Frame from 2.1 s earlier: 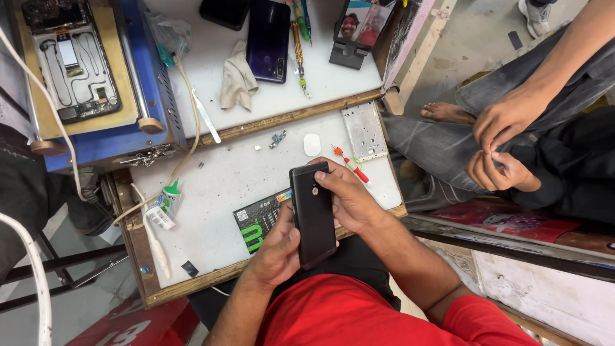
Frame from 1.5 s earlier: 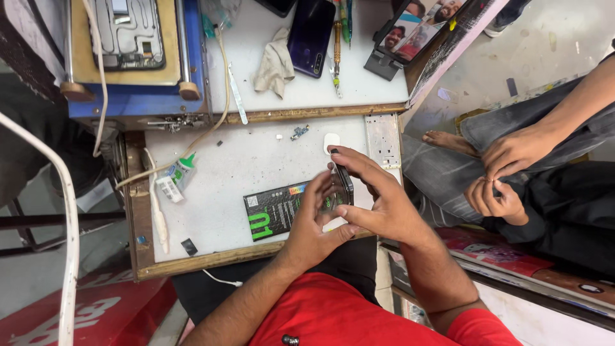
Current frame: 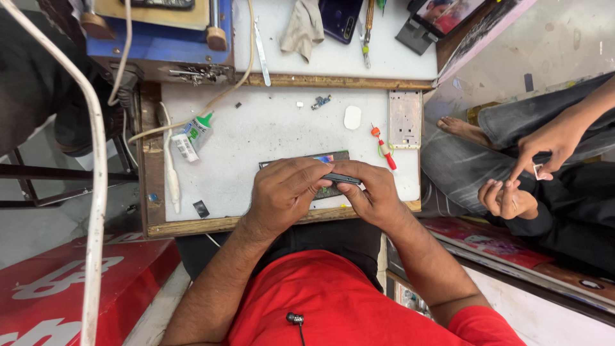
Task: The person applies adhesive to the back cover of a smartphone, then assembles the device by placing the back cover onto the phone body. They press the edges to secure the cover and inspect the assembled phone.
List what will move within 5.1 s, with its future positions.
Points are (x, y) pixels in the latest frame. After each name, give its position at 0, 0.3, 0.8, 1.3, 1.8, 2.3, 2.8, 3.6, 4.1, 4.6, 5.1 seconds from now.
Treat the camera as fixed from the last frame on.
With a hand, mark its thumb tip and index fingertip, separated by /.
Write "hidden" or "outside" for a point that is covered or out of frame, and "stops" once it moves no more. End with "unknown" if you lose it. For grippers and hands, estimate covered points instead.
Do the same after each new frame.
smartphone body with battery: (333, 178) (335, 180) (333, 180) (337, 163) (349, 159) (347, 158) (326, 151) (318, 143) (321, 148) stops
black phone back cover: (336, 177) (338, 179) (336, 178) (340, 160) (352, 156) (350, 156) (329, 147) (321, 139) (325, 141) (333, 137) (331, 143)
left hand: (330, 181)/(328, 165) (329, 182)/(327, 168) (329, 179)/(329, 166) (350, 183)/(303, 134) (372, 210)/(348, 127) (374, 208)/(340, 124) (351, 192)/(319, 118) (353, 177)/(311, 114) (352, 179)/(310, 113) (354, 181)/(319, 120) (368, 196)/(328, 130)
right hand: (337, 183)/(334, 165) (335, 184)/(333, 166) (334, 183)/(336, 167) (343, 168)/(349, 151) (358, 214)/(344, 128) (360, 213)/(343, 129) (367, 199)/(351, 129) (372, 187)/(345, 154) (378, 187)/(356, 151) (384, 186)/(356, 166) (336, 174)/(336, 154)

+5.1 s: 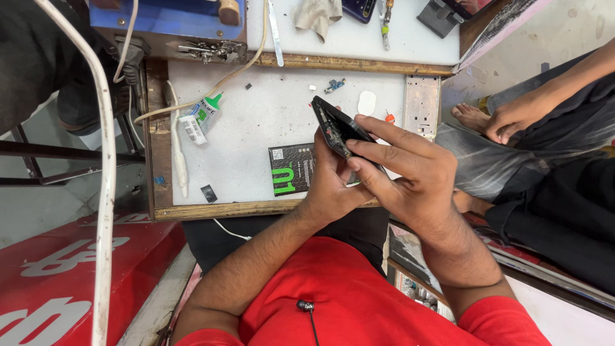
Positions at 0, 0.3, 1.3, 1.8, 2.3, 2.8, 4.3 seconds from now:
smartphone body with battery: (336, 137) (334, 136) (305, 166) (355, 195) (379, 180) (376, 185) (371, 190)
left hand: (381, 188)/(342, 118) (380, 185)/(345, 119) (309, 214)/(321, 127) (342, 238)/(385, 184) (332, 184)/(339, 175) (344, 180)/(348, 177) (340, 173)/(347, 169)
right hand: (353, 163)/(356, 142) (356, 155)/(357, 141) (360, 136)/(356, 114) (365, 156)/(341, 153) (381, 142)/(363, 135) (381, 154)/(365, 141) (375, 156)/(362, 145)

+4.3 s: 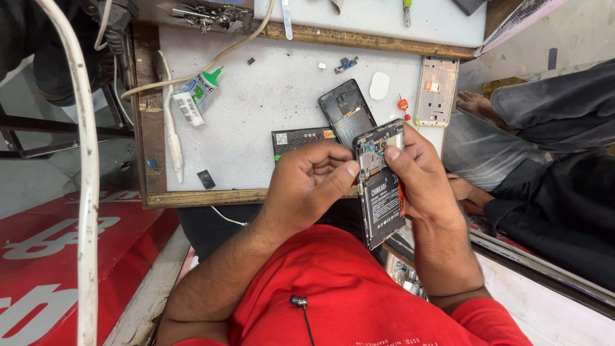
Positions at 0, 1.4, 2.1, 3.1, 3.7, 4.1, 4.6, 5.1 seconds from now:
smartphone body with battery: (382, 185) (397, 174) (383, 189) (381, 264) (381, 261) (378, 261) (375, 253) (376, 254)
black phone back cover: (350, 116) (305, 134) (278, 122) (277, 137) stops
left hand: (352, 168)/(359, 163) (295, 116)/(292, 89) (250, 116)/(295, 102) (380, 265)/(374, 249) (373, 262)/(372, 250) (371, 265)/(370, 248) (364, 254)/(363, 242) (366, 256)/(365, 243)
right hand: (391, 149)/(375, 134) (424, 148)/(397, 131) (399, 173)/(393, 142) (373, 278)/(373, 261) (386, 274)/(372, 261) (386, 273)/(371, 260) (387, 265)/(369, 252) (383, 266)/(370, 253)

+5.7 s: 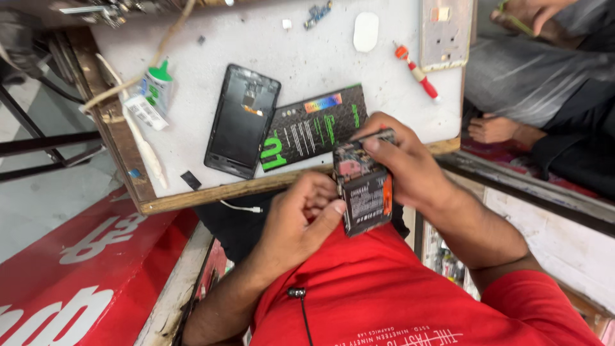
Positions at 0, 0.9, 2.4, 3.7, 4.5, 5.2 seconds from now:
smartphone body with battery: (364, 183) (322, 122) (344, 119) (336, 120) (337, 117) (336, 122)
red screwdriver: (417, 73) (417, 73) (417, 73) (270, 107) (266, 121) (262, 135)
left hand: (343, 207)/(339, 187) (283, 149)/(276, 127) (371, 68)/(386, 50) (284, 114)/(248, 88) (308, 122)/(322, 108) (269, 124)/(242, 108)
right hand: (367, 146)/(360, 150) (290, 128)/(277, 90) (306, 165)/(299, 135) (301, 171)/(292, 134) (304, 169)/(298, 131) (307, 160)/(290, 135)

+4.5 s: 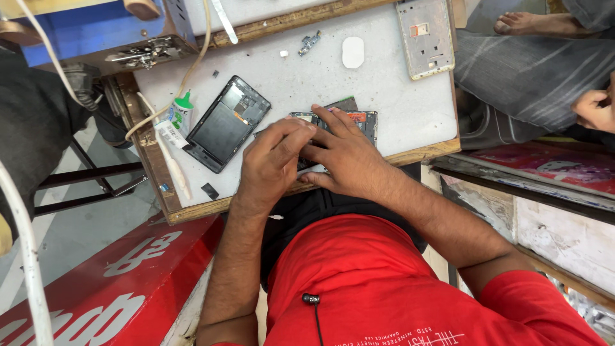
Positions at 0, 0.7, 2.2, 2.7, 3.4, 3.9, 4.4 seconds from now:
red screwdriver: (265, 137) (261, 147) (283, 158) (282, 166) (290, 164) (292, 164) (263, 117)
left hand: (304, 138)/(311, 124) (271, 141)/(244, 128) (293, 160)/(277, 155) (293, 167)/(298, 159) (294, 172)/(307, 165) (298, 172)/(311, 162) (278, 112)/(247, 89)
right hand: (307, 181)/(299, 147) (310, 173)/(293, 151) (311, 163)/(292, 149) stops

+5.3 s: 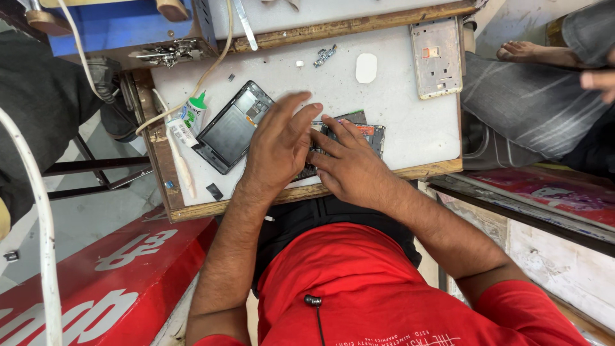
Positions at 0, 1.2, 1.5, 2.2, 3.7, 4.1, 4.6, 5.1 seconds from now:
smartphone body with battery: (344, 144) (343, 145) (344, 145) (344, 143) (332, 157) (330, 158) (344, 152) (359, 201)
left hand: (307, 130)/(313, 109) (310, 131)/(319, 110) (311, 127)/(311, 107) (302, 128)/(313, 110) (221, 177)/(205, 158) (264, 185)/(248, 156) outside (356, 221)/(344, 202)
right hand: (322, 175)/(308, 156) (321, 178)/(308, 159) (321, 181)/(307, 160) (320, 178)/(306, 157) (340, 176)/(328, 138) (339, 179)/(310, 128) (351, 165)/(345, 139) (355, 199)/(369, 179)

